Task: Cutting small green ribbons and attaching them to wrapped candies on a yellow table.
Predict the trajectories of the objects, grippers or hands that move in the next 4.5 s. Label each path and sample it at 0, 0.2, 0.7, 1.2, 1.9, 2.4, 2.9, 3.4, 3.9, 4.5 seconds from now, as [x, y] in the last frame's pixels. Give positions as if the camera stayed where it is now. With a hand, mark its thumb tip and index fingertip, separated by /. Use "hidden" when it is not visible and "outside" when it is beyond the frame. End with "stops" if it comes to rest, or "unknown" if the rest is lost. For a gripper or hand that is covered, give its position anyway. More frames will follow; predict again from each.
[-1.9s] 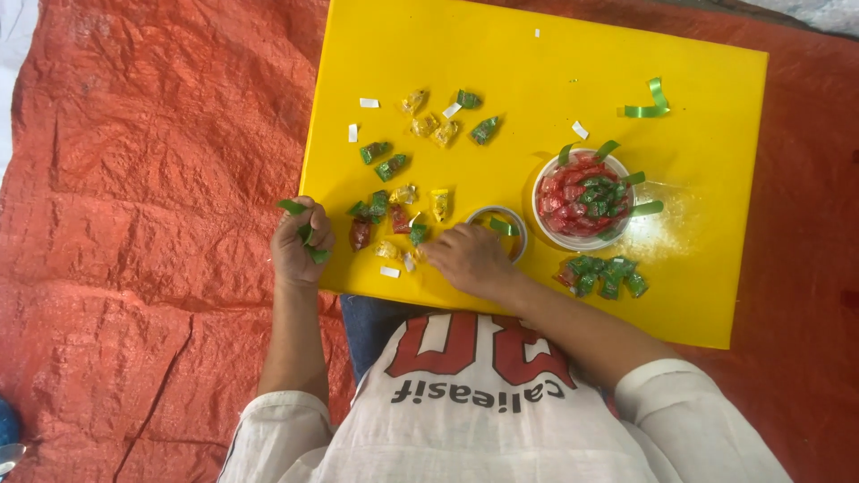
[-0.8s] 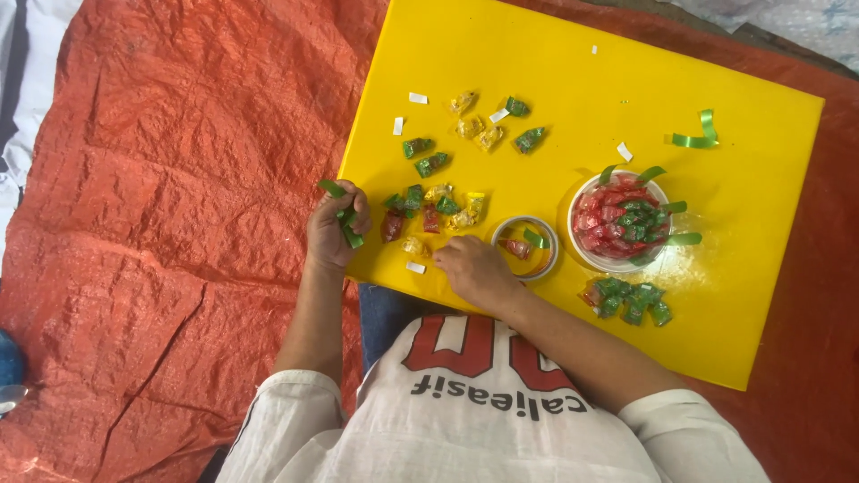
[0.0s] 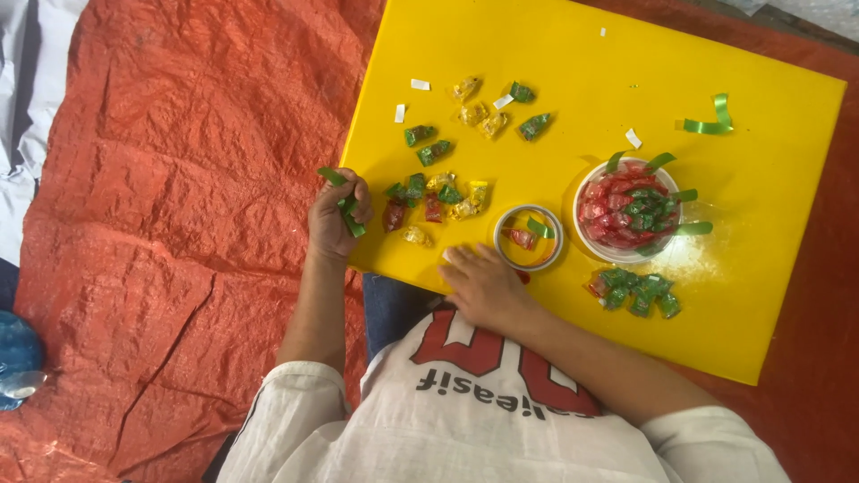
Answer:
bunch of green ribbon strips: [345, 205] [346, 203] [347, 207] [341, 208] [409, 232] [553, 290] [572, 310] [555, 284] [532, 293] [521, 287]
short green ribbon pieces: [715, 119] [715, 119] [715, 119] [715, 119] [715, 119] [715, 119] [715, 119] [715, 119] [697, 125] [700, 141]
red wrapped candy: [434, 208] [434, 208] [501, 219] [575, 231] [700, 287] [691, 288] stops
left hand: [351, 185]/[352, 175] [351, 185]/[352, 175] [352, 189]/[353, 179] [347, 189]/[349, 180] [408, 201]/[429, 209] [539, 242]/[586, 276] [567, 277]/[584, 274] [553, 270]/[568, 282] [536, 276]/[545, 292] [537, 289]/[539, 291]
right hand: [443, 300]/[437, 267] [427, 319]/[415, 305] [439, 210]/[433, 207] [595, 236]/[593, 228] [710, 297]/[716, 296] [599, 318]/[630, 286] [558, 303]/[554, 298] [699, 216]/[701, 202] [693, 133]/[694, 122] [707, 156]/[704, 144]

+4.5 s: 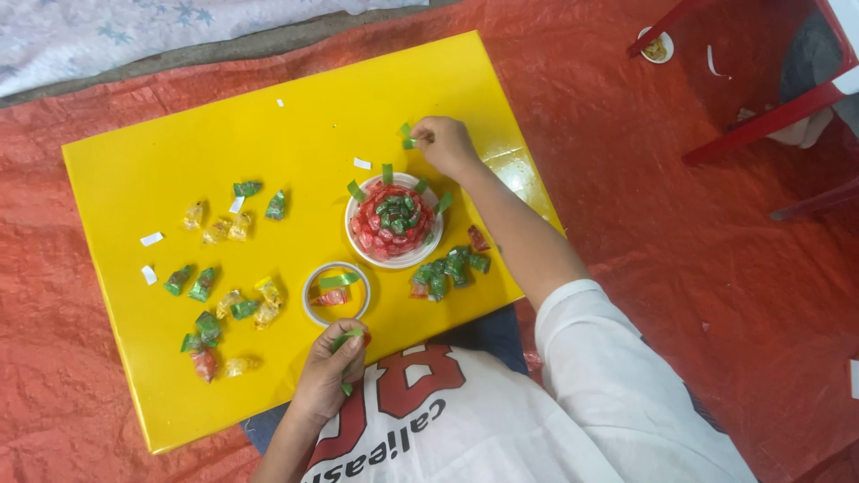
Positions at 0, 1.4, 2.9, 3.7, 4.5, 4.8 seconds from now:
bunch of green ribbon strips: [345, 346] [347, 342] [177, 356] [59, 360] [125, 276] [136, 274]
left hand: [358, 338]/[365, 336] [344, 320]/[365, 340] [178, 346]/[205, 338] [55, 367]/[65, 364] [128, 282]/[125, 284] [140, 279]/[131, 278]
right hand: [419, 143]/[411, 135] [417, 138]/[417, 135] [267, 369]/[254, 340] [336, 338]/[328, 325] [163, 302]/[168, 252] [215, 387]/[191, 333]

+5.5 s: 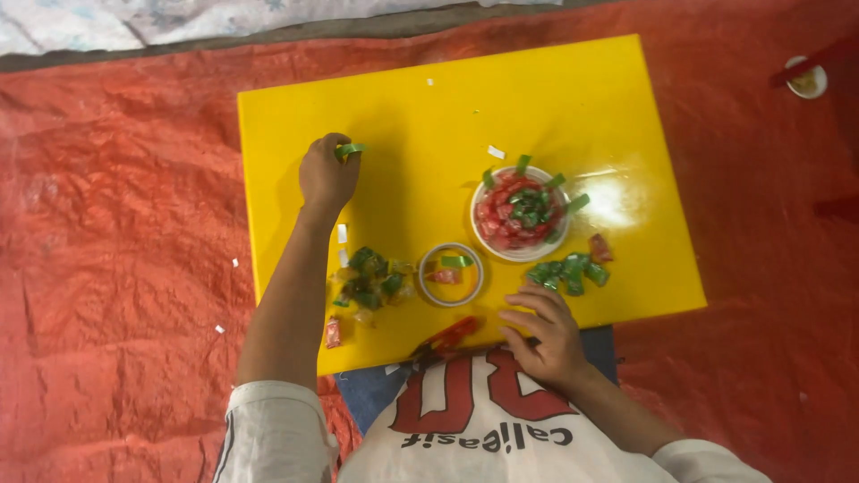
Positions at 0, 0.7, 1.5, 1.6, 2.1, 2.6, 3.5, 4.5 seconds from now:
left hand: [353, 153]/[346, 144] [419, 203]/[417, 182] [510, 253]/[501, 244] [509, 253]/[502, 242] [469, 262]/[461, 242] [472, 291]/[460, 271] [492, 263]/[487, 234] [460, 252]/[452, 238]
right hand: [503, 326]/[498, 315] [631, 269]/[634, 259] [575, 231]/[575, 212] [570, 234]/[571, 221] [546, 210]/[544, 196] [596, 234]/[596, 218] [518, 262]/[520, 250] [572, 252]/[579, 250]

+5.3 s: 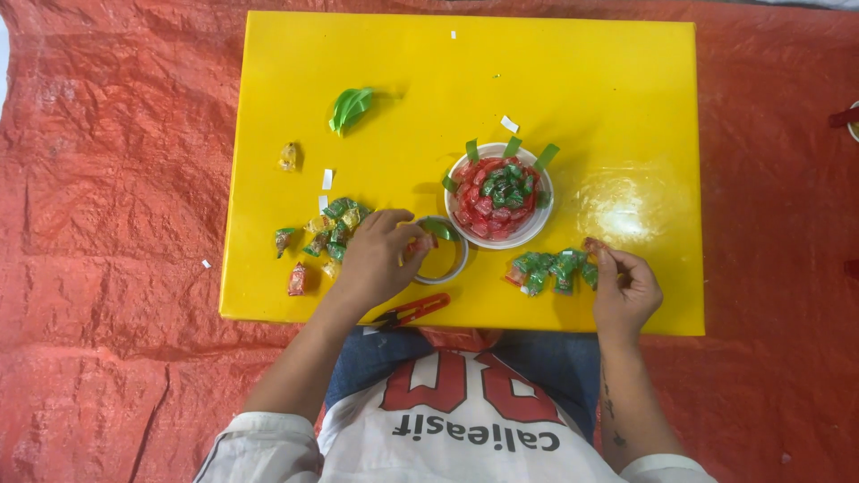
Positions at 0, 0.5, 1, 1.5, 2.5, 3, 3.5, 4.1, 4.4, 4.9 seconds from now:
red wrapped candy: [424, 243] [445, 277] [452, 280] [460, 296] [489, 293] [503, 292] [535, 248] [527, 224] [524, 219] [522, 218]
left hand: [426, 246]/[421, 239] [439, 274]/[440, 286] [449, 296]/[453, 267] [463, 302]/[476, 285] [480, 304]/[472, 289] [500, 303]/[507, 269] [497, 285]/[498, 223] [506, 242]/[509, 153] stops
right hand: [595, 245]/[599, 248] [464, 294]/[465, 275] [464, 292]/[467, 275] [468, 297]/[469, 285] [504, 297]/[503, 273] [496, 306]/[501, 282] [538, 246]/[538, 244] [526, 221]/[528, 225] [522, 218]/[522, 220] [521, 218]/[523, 218]

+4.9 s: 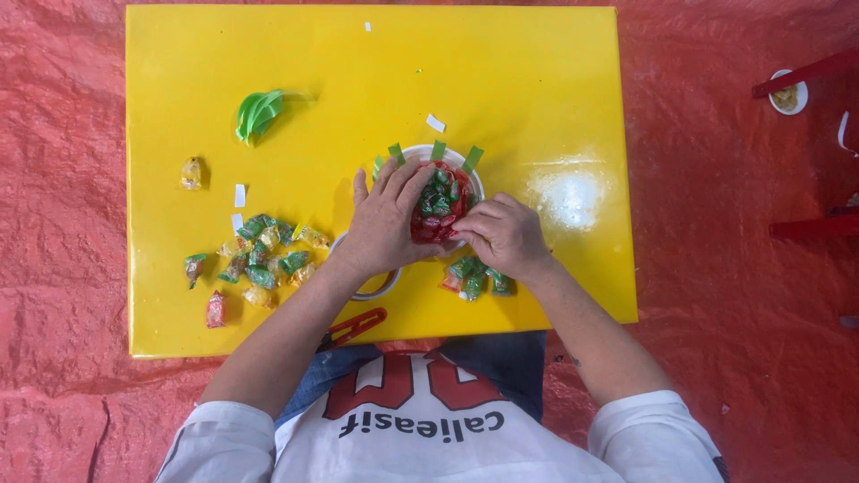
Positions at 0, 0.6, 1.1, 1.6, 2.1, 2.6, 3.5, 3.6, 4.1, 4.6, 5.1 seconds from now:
red wrapped candy: [534, 251] [534, 251] [534, 251] [534, 251] [540, 250] [551, 241] stops
green wrapped candy: [526, 277] [526, 277] [526, 277] [526, 277] [526, 277] [526, 276] [414, 355] [412, 350] [412, 336] [400, 347] [422, 356]
left hand: [445, 253]/[436, 168] [447, 254]/[431, 157] outside/[437, 421] outside [435, 479]/[465, 419] [467, 439]/[473, 407] [416, 366]/[422, 353] [417, 362]/[417, 344] [383, 333]/[400, 321] [394, 365]/[392, 372] [417, 379]/[404, 373]
right hand: [453, 230]/[456, 229] [503, 231]/[507, 231] [562, 253]/[567, 255] [568, 245]/[578, 245] [539, 259]/[545, 247] [518, 288]/[530, 269] [427, 358]/[414, 346] [423, 367]/[416, 343] [426, 341]/[424, 329] [421, 353]/[419, 336] [433, 354]/[429, 352]

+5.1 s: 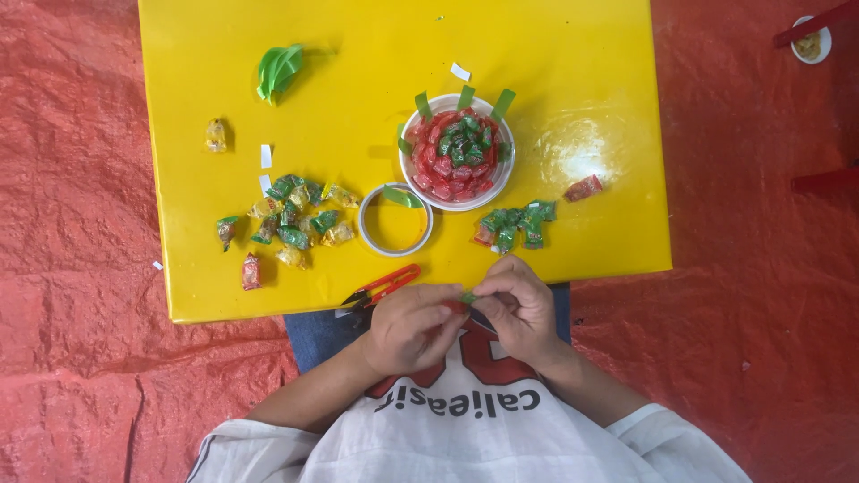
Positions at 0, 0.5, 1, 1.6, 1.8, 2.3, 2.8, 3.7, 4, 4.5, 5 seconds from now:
green wrapped candy: [467, 297] [469, 292] [480, 282] [519, 227] [520, 189] [501, 172] stops
left hand: [463, 320]/[453, 312] [464, 304]/[463, 293] [478, 290]/[481, 279] [494, 263]/[502, 233] [463, 207]/[449, 144] [476, 198]/[463, 116] [460, 204]/[426, 92] [459, 200]/[433, 94] [462, 200]/[432, 92] [394, 159]/[358, 100] [402, 213]/[392, 190]
right hand: [478, 294]/[474, 293] [479, 295]/[472, 286] [486, 290]/[490, 253] [517, 237]/[529, 220] [513, 197]/[521, 178] [500, 177]/[502, 163] [507, 178]/[507, 169] [503, 172]/[499, 174] [504, 174]/[501, 169] [555, 196]/[558, 189] [561, 216]/[565, 212]

